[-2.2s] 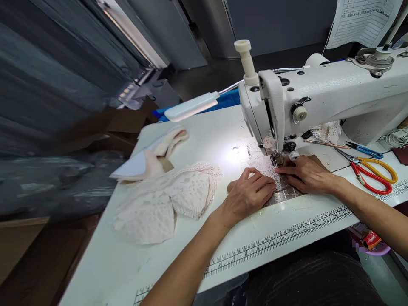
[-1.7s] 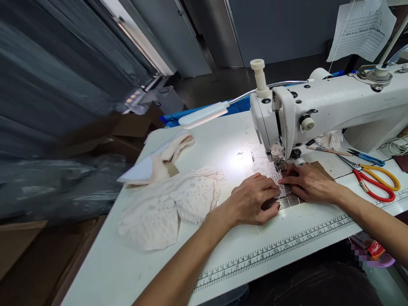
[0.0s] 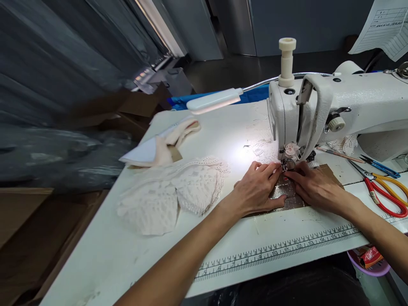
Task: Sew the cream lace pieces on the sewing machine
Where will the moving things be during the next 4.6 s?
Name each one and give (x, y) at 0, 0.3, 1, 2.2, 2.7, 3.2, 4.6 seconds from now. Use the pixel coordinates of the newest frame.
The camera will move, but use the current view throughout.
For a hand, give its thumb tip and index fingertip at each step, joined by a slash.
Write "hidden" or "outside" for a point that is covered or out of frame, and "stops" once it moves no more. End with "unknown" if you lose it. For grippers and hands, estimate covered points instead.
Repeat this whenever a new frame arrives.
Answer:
cream lace piece: (268, 155) (267, 151) (266, 151) (257, 143) (261, 144) stops
cream lace piece: hidden hidden hidden hidden (166, 195) (156, 201) (280, 205)
left hand: (285, 196)/(284, 172) (286, 194)/(284, 169) (286, 193)/(284, 167) (286, 181)/(278, 144) (137, 186)/(140, 184) (120, 196)/(135, 191) (182, 171)/(196, 157)

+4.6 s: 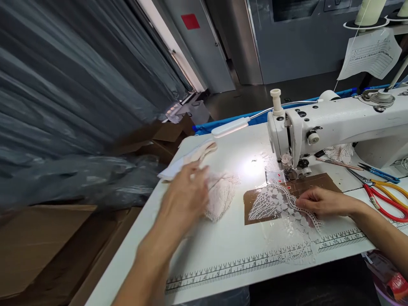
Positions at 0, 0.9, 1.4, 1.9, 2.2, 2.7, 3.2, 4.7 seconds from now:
cream lace piece: (284, 211) (294, 201) (281, 210) (276, 202) (274, 202) (271, 202) (272, 203) (275, 206)
cream lace piece: (201, 183) (191, 195) stops
left hand: (204, 182)/(214, 170) (280, 202)/(283, 196) (275, 200)/(276, 183) (272, 195)/(266, 181) (269, 193)/(261, 178) (269, 193)/(262, 179) (268, 194)/(261, 179) (280, 200)/(281, 187)
right hand: (292, 206)/(312, 213) (305, 186)/(308, 185) (275, 192)/(279, 193) (292, 197)/(285, 191) (292, 195)/(283, 185) (291, 196)/(282, 187) (295, 205)/(281, 199) (295, 205)/(282, 199)

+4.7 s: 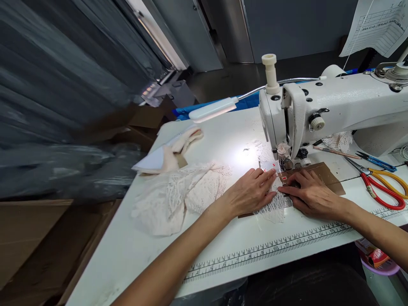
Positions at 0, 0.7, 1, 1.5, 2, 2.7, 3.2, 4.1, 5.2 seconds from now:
cream lace piece: (270, 197) (277, 188) (276, 186) (277, 186) (276, 183) (275, 173) (270, 172) (272, 168) (273, 169)
left hand: (275, 192)/(277, 178) (281, 183)/(283, 170) (281, 183)/(284, 171) (282, 182)/(283, 177) (281, 188)/(284, 178) (281, 180)/(283, 168) (267, 155)/(268, 154) (278, 176)/(279, 179) (283, 187)/(282, 189)
right hand: (292, 196)/(278, 190) (294, 189)/(281, 184) (293, 189)/(280, 183) (293, 188)/(280, 182) (291, 186)/(279, 179) (290, 183)/(280, 176) (300, 178)/(289, 170) (287, 181)/(285, 179) (295, 181)/(282, 178)

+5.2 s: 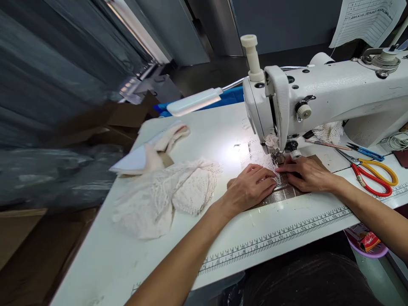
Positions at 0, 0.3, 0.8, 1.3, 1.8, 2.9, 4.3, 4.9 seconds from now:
cream lace piece: (264, 164) (264, 164) (263, 158) (260, 155) (257, 153) (254, 147) (211, 138) (215, 144)
left hand: (275, 182)/(274, 184) (275, 185)/(275, 187) (272, 194)/(278, 185) (273, 192)/(277, 176) (274, 188)/(277, 171) (276, 186)/(273, 157) unknown
right hand: (287, 175)/(274, 173) (287, 176)/(273, 174) (286, 177)/(274, 176) (285, 174)/(274, 168) (285, 175)/(273, 171) (291, 159)/(290, 159) (226, 163)/(219, 141) (228, 141)/(229, 140)

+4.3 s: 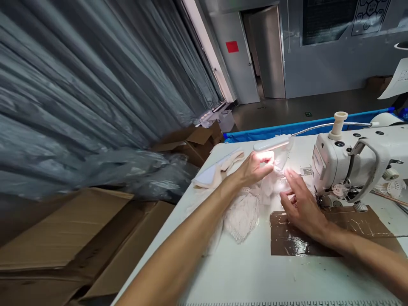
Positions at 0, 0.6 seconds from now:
right hand: (282, 195)/(277, 173) (283, 173)/(282, 172)

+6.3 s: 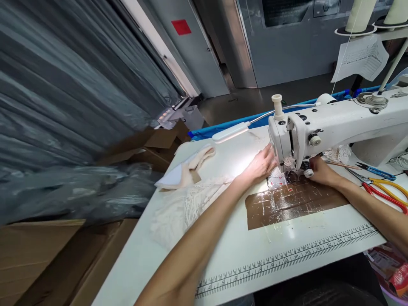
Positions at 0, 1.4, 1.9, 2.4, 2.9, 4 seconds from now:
cream lace piece: (268, 166) (271, 167) (272, 167) (270, 167) (262, 167) (260, 166)
left hand: (279, 162)/(277, 162) (280, 197)/(287, 184) (281, 197)/(289, 185) (280, 197)/(282, 180) (277, 190)/(277, 173) (277, 189)/(274, 169)
right hand: (295, 171)/(294, 170) (292, 179)/(293, 176) (292, 179)/(295, 178) (294, 177)/(297, 176) (293, 179)/(294, 175) (293, 179)/(291, 177)

